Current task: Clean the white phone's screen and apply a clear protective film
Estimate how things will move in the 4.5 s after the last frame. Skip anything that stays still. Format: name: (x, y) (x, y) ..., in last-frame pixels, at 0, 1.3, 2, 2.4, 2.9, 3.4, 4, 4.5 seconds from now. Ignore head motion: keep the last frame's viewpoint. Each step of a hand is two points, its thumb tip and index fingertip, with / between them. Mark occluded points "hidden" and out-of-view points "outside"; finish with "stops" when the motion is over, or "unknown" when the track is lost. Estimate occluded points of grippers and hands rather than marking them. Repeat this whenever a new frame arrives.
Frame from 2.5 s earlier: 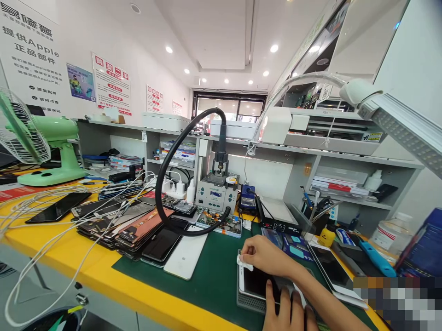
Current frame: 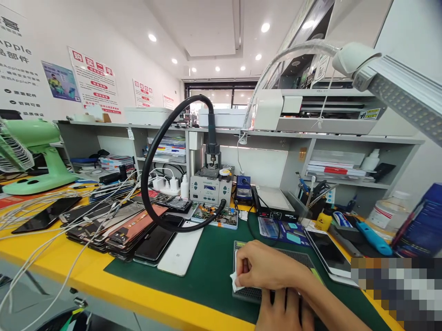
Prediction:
small white cleaning wipe: (235, 281) (245, 282) (250, 288) (259, 291) (281, 296) (300, 297) (308, 297) (300, 277)
left hand: (312, 310)/(306, 289) (268, 310)/(277, 324) (236, 291)/(249, 269) (240, 289)/(249, 276) (243, 289)/(249, 277) (241, 289)/(247, 276) (239, 291)/(250, 278) (242, 292)/(251, 280)
right hand: (240, 285)/(243, 285) (255, 287)/(251, 288) (253, 291)/(254, 291) (259, 294)/(262, 291) (280, 298)/(285, 298) (306, 301)/(309, 300) (310, 296)/(313, 296) (301, 274)/(304, 278)

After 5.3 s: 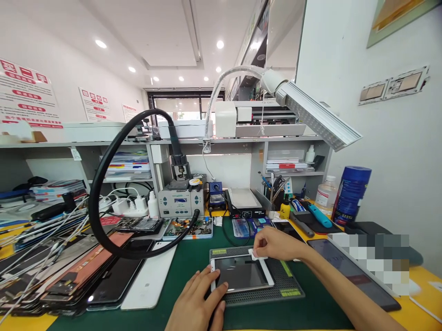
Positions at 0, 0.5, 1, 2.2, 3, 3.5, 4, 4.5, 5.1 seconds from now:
small white cleaning wipe: (256, 255) (238, 257) (213, 260) (207, 261) (204, 290) (212, 282) (208, 284) (211, 262) (241, 258)
left hand: (217, 301)/(227, 285) (215, 302)/(226, 285) (219, 301)/(227, 284) (254, 304)/(255, 292) (257, 304)/(255, 289) (253, 302)/(254, 292) (254, 298)/(254, 290) (257, 303)/(255, 294) (254, 309)/(257, 295)
right hand: (256, 254)/(258, 258) (234, 256)/(241, 257) (210, 261)/(212, 259) (209, 259)/(211, 263) (209, 286)/(211, 292) (214, 278)/(217, 284) (208, 277)/(209, 285) (210, 257)/(212, 262) (237, 258)/(240, 257)

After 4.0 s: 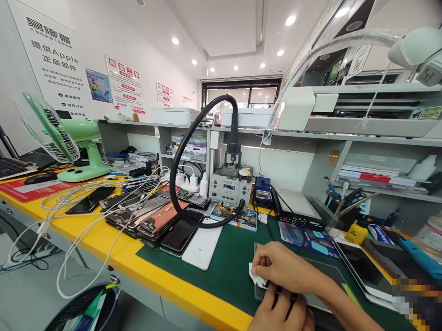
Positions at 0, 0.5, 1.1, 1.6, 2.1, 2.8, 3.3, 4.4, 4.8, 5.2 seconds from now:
small white cleaning wipe: (256, 276) (259, 256) (292, 267) (322, 276) (342, 301) (351, 329) (351, 328) (346, 325) (325, 316) (324, 313)
left hand: (310, 316)/(310, 308) (315, 324)/(310, 313) (310, 328)/(312, 315) unknown
right hand: (257, 269)/(257, 277) (258, 251)/(259, 257) (287, 264)/(290, 265) (314, 271)/(321, 275) (332, 294)/(334, 294) (350, 326)/(345, 320) (353, 327)/(346, 322) (347, 318)/(343, 321) (329, 309)/(328, 315) (321, 305)/(322, 307)

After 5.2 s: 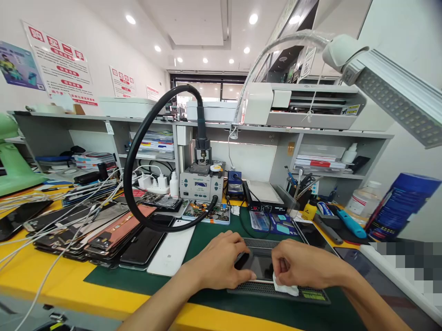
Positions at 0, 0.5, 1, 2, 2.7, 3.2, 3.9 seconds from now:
small white cleaning wipe: (285, 287) (275, 285) (248, 282) (231, 274) (230, 272) (229, 270) (225, 267)
left hand: (257, 282)/(252, 254) (235, 253)/(250, 251) (228, 250)/(251, 249) (223, 249)/(244, 239) (236, 257)/(247, 255) (284, 322)/(275, 281) (300, 319)/(280, 281)
right hand: (283, 281)/(284, 282) (274, 277)/(275, 281) (248, 276)/(251, 282) (231, 263)/(234, 265) (230, 256)/(229, 260) (234, 267)/(229, 271) (228, 267)/(226, 276)

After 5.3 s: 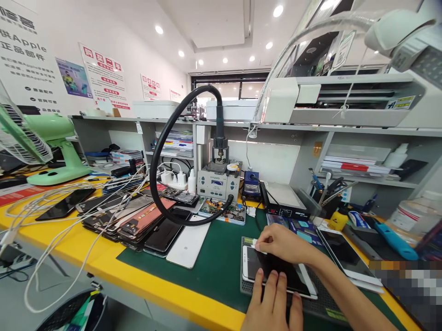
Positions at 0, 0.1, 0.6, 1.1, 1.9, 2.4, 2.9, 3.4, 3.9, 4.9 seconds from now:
small white cleaning wipe: (256, 245) (260, 246) (284, 251) (300, 255) (311, 269) (324, 295) (327, 304) (326, 304) (320, 302) (298, 287)
left hand: outside/(299, 296) (308, 318)/(297, 296) outside/(299, 296) outside/(298, 296) outside/(300, 297) outside/(301, 296) outside/(300, 295) outside/(302, 296) outside/(302, 297) (288, 325)/(289, 304)
right hand: (259, 245)/(260, 255) (265, 247)/(264, 257) (288, 253)/(292, 264) (304, 257)/(312, 271) (311, 265)/(323, 273) (327, 287)/(330, 292) (333, 299)/(335, 306) (330, 299)/(332, 306) (314, 292)/(329, 310) (300, 290)/(303, 291)

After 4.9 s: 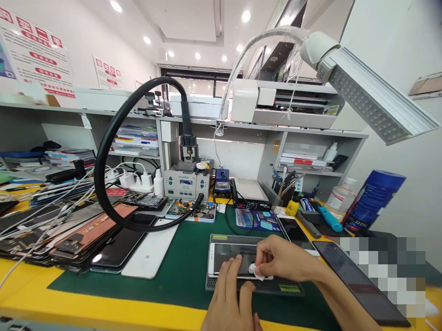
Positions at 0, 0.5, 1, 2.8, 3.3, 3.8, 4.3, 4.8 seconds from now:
small white cleaning wipe: (257, 271) (239, 268) (242, 274) (210, 237) (222, 242) stops
left hand: (249, 308)/(250, 289) (236, 318)/(245, 273) unknown
right hand: (258, 274)/(261, 274) (251, 272)/(250, 271) (247, 274)/(247, 274) (206, 236)/(211, 237) (217, 241)/(219, 240) (219, 241)/(223, 242) (223, 242)/(226, 246) (226, 242)/(227, 247)

